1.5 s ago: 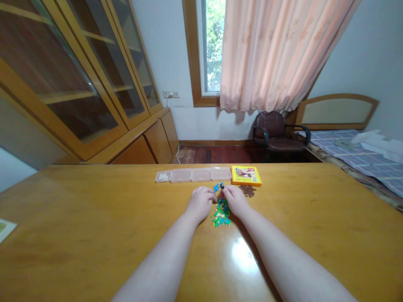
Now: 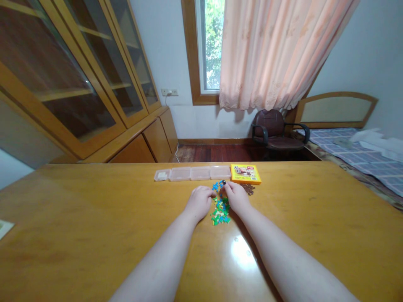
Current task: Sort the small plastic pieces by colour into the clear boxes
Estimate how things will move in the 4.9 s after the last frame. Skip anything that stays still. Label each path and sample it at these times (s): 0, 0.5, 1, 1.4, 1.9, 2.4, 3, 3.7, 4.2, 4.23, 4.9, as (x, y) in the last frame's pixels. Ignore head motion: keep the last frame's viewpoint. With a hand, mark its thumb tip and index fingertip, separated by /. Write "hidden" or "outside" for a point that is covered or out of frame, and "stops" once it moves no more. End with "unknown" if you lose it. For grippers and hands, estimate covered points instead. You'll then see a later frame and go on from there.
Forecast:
left hand: (209, 199)/(217, 198) (209, 199)/(217, 200) (209, 198)/(218, 199) (210, 199)/(218, 203) (210, 199)/(218, 202) (208, 198)/(215, 203) (207, 197)/(216, 197) (207, 197)/(216, 193) (206, 196)/(213, 190) stops

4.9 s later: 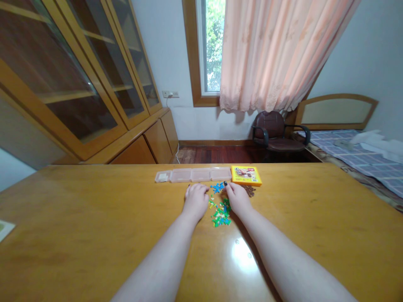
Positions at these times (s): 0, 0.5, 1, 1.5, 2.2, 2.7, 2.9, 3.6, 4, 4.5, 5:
left hand: (206, 195)/(211, 190) (208, 195)/(213, 193) (209, 198)/(216, 199) (207, 198)/(215, 200) (206, 198)/(214, 198) (205, 196)/(212, 197) (205, 196)/(212, 195) (206, 197)/(213, 195) (206, 197)/(213, 198) (212, 202)/(222, 203) (211, 201)/(219, 204)
right hand: (226, 185)/(224, 192) (228, 184)/(224, 189) (227, 186)/(224, 198) (223, 190)/(219, 200) (225, 189)/(221, 198) (222, 189)/(220, 198) (223, 189)/(221, 200) (224, 188)/(221, 198) (223, 189)/(221, 198) (226, 187)/(222, 195) (222, 190)/(220, 201)

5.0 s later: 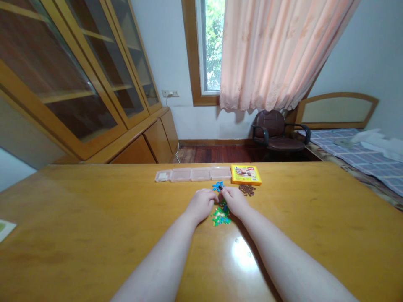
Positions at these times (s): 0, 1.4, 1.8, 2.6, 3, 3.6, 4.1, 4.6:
left hand: (211, 201)/(219, 204) (210, 199)/(218, 202) (214, 203)/(222, 209) (215, 206)/(226, 208) (207, 196)/(215, 194) (210, 199)/(217, 197) (207, 195)/(214, 191) (218, 212)/(225, 216)
right hand: (222, 189)/(220, 200) (219, 190)/(222, 205) (225, 186)/(223, 196) (228, 185)/(226, 196) (226, 186)/(224, 198) (224, 186)/(221, 196) (230, 183)/(227, 194) (231, 183)/(226, 193)

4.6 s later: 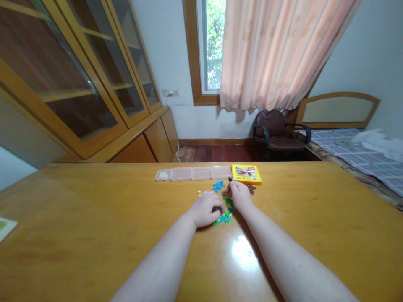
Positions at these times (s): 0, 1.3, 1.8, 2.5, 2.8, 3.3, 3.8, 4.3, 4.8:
green and yellow plastic pieces: (225, 214) (225, 214) (225, 214) (225, 214) (220, 205) stops
left hand: (218, 211)/(225, 215) (219, 209)/(225, 209) (214, 201)/(219, 192) (218, 213)/(224, 221) (224, 228)/(230, 233) (210, 197)/(219, 193) (213, 200)/(220, 201) (213, 201)/(218, 206) (216, 204)/(222, 210)

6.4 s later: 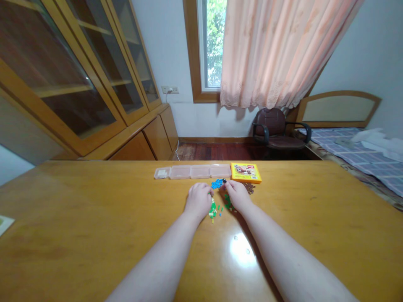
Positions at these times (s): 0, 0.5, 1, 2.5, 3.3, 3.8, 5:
left hand: (208, 196)/(213, 196) (211, 198)/(218, 202) (213, 199)/(218, 202) (208, 196)/(215, 193) (206, 194)/(211, 190) (207, 192)/(212, 185) (203, 185)/(207, 182)

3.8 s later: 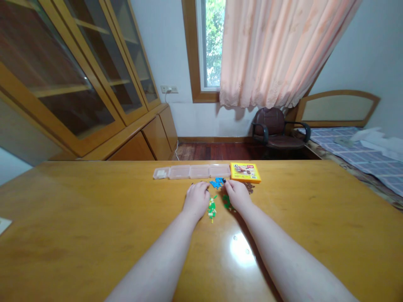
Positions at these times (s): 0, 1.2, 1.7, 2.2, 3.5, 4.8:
green and yellow plastic pieces: (218, 206) (216, 204) (221, 205) (214, 202) (195, 194) (198, 195)
left hand: (207, 192)/(212, 185) (202, 185)/(206, 181) (213, 195)/(211, 187) (243, 233)/(239, 206) (228, 211)/(222, 191) (192, 188)/(199, 183)

